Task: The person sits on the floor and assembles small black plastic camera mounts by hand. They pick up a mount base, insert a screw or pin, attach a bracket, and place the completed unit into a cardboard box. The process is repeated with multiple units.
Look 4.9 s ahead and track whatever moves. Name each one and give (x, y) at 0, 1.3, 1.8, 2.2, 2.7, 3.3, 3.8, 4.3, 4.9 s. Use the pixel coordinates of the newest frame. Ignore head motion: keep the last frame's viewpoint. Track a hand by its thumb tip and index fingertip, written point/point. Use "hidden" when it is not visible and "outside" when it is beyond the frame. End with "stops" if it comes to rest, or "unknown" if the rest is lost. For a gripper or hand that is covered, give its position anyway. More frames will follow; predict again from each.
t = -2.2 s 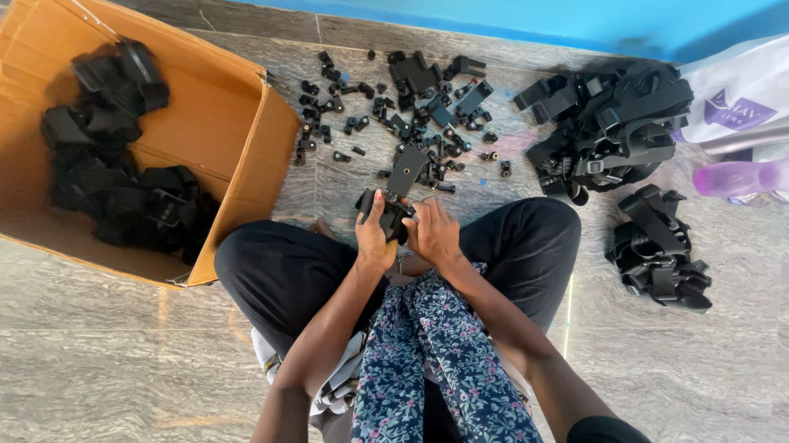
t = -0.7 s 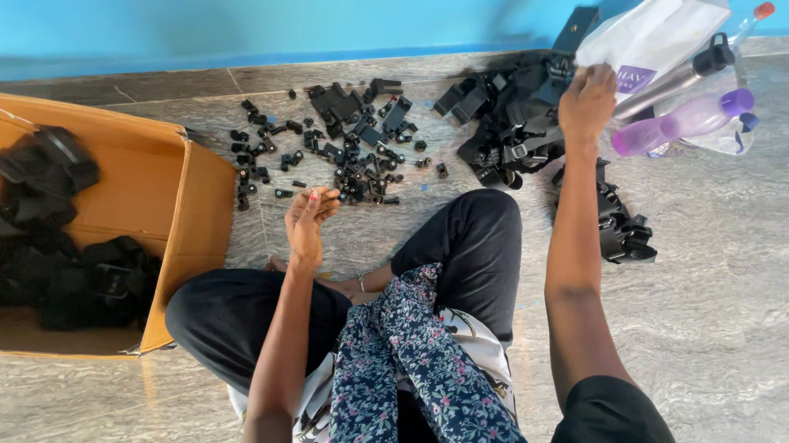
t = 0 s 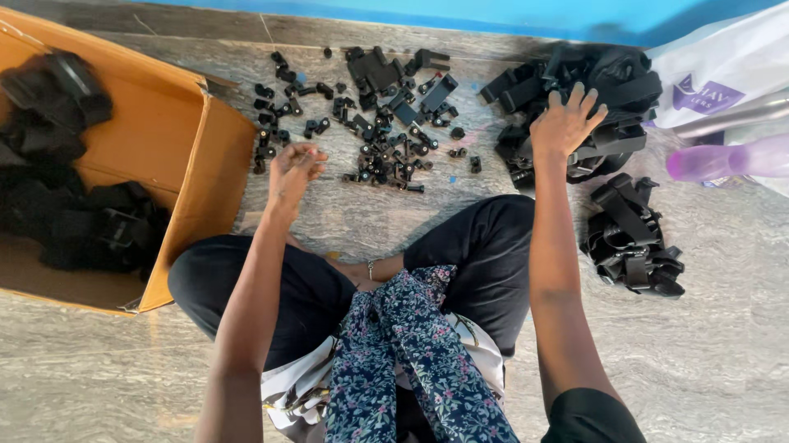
black phone clamp: hidden (408, 150) (316, 155) (300, 161) (256, 163) (308, 139) (356, 171) (341, 232) (345, 237)
black elastic head strap: (117, 229) (117, 229) (117, 229) (117, 229) (117, 229) (117, 229) (117, 229) (134, 242) (38, 160)
heap of small black mount parts: (376, 123) (376, 123) (376, 123) (363, 115) (366, 121) (353, 126) (366, 119) stops
left hand: (313, 152)/(316, 154) (339, 163)/(348, 153) (316, 149)/(321, 151) (314, 148)/(312, 157) (265, 162)/(241, 150) (328, 146)/(314, 114) (329, 162)/(304, 136) (147, 244)/(148, 224) outside
right hand: (549, 115)/(556, 105) (446, 144)/(439, 134) (451, 132)/(450, 126) (455, 96)/(471, 82) (484, 132)/(491, 123) (420, 127)/(422, 108) (376, 146)/(342, 154) (329, 229)/(326, 235) (334, 231)/(333, 237)

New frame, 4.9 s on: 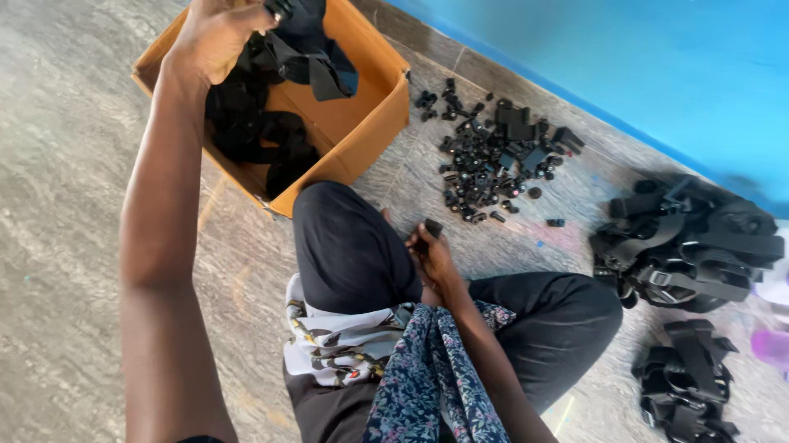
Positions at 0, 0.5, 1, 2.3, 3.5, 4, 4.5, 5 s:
black phone clamp: (427, 235) (531, 226) (515, 228) (470, 192) (482, 156) (484, 159) (486, 145) (513, 170)
black elastic head strap: (302, 47) (497, 152) (494, 198) (470, 244) stops
small black screw mount adapter: hidden hidden hidden hidden hidden hidden (562, 185) (546, 186)
left hand: (275, 22)/(268, 17) (478, 139)/(477, 95) (488, 226)/(500, 176) (482, 201)/(475, 190) (487, 157)/(485, 144) (488, 160)/(483, 141) (486, 148)/(483, 126) (517, 179)/(512, 151)
right hand: (421, 225)/(416, 230) (530, 213)/(520, 209) (489, 219)/(517, 202) (509, 229)/(502, 215) (545, 185)/(542, 183) (563, 176)/(564, 156) (560, 179)/(566, 176) (548, 198)/(560, 191)

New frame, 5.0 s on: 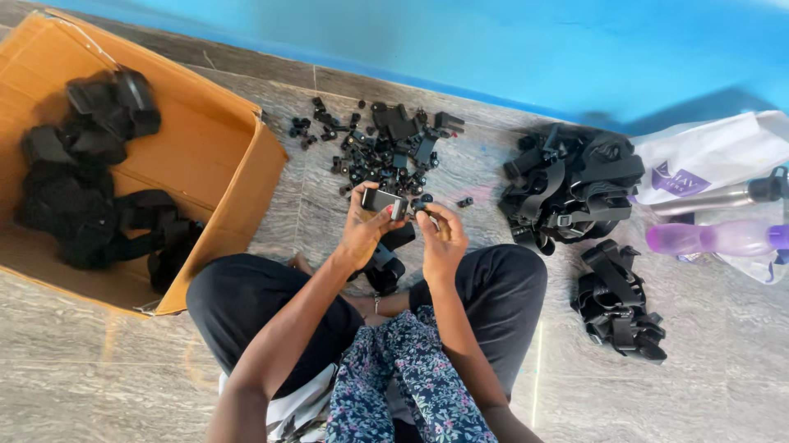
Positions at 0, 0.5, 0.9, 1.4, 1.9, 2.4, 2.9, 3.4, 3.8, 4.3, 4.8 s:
black phone clamp: (383, 203) (395, 218) (399, 224) (406, 229) (404, 224) (406, 227) (409, 229) (410, 228) (409, 229) (421, 240) (422, 244)
small black screw mount adapter: (415, 207) (423, 228) (426, 236) (430, 240) (428, 238) (433, 240) (438, 242) (439, 243) (437, 244) (449, 251) (451, 253)
left hand: (390, 210)/(376, 185) (405, 226)/(385, 201) (410, 232)/(393, 204) (417, 237)/(401, 206) (413, 233)/(400, 205) (415, 237)/(401, 207) (418, 237)/(404, 206) (419, 239)/(405, 209) (419, 238)/(405, 209) (421, 243)/(412, 219) (423, 250)/(415, 234)
right hand: (422, 217)/(429, 206) (422, 242)/(429, 232) (426, 242)/(432, 237) (438, 235)/(437, 247) (453, 256)/(442, 246) (429, 254)/(442, 243) (443, 251)/(452, 241) (435, 259)/(445, 249) (435, 259)/(446, 249) (449, 252)/(453, 244) (455, 259)/(451, 256)

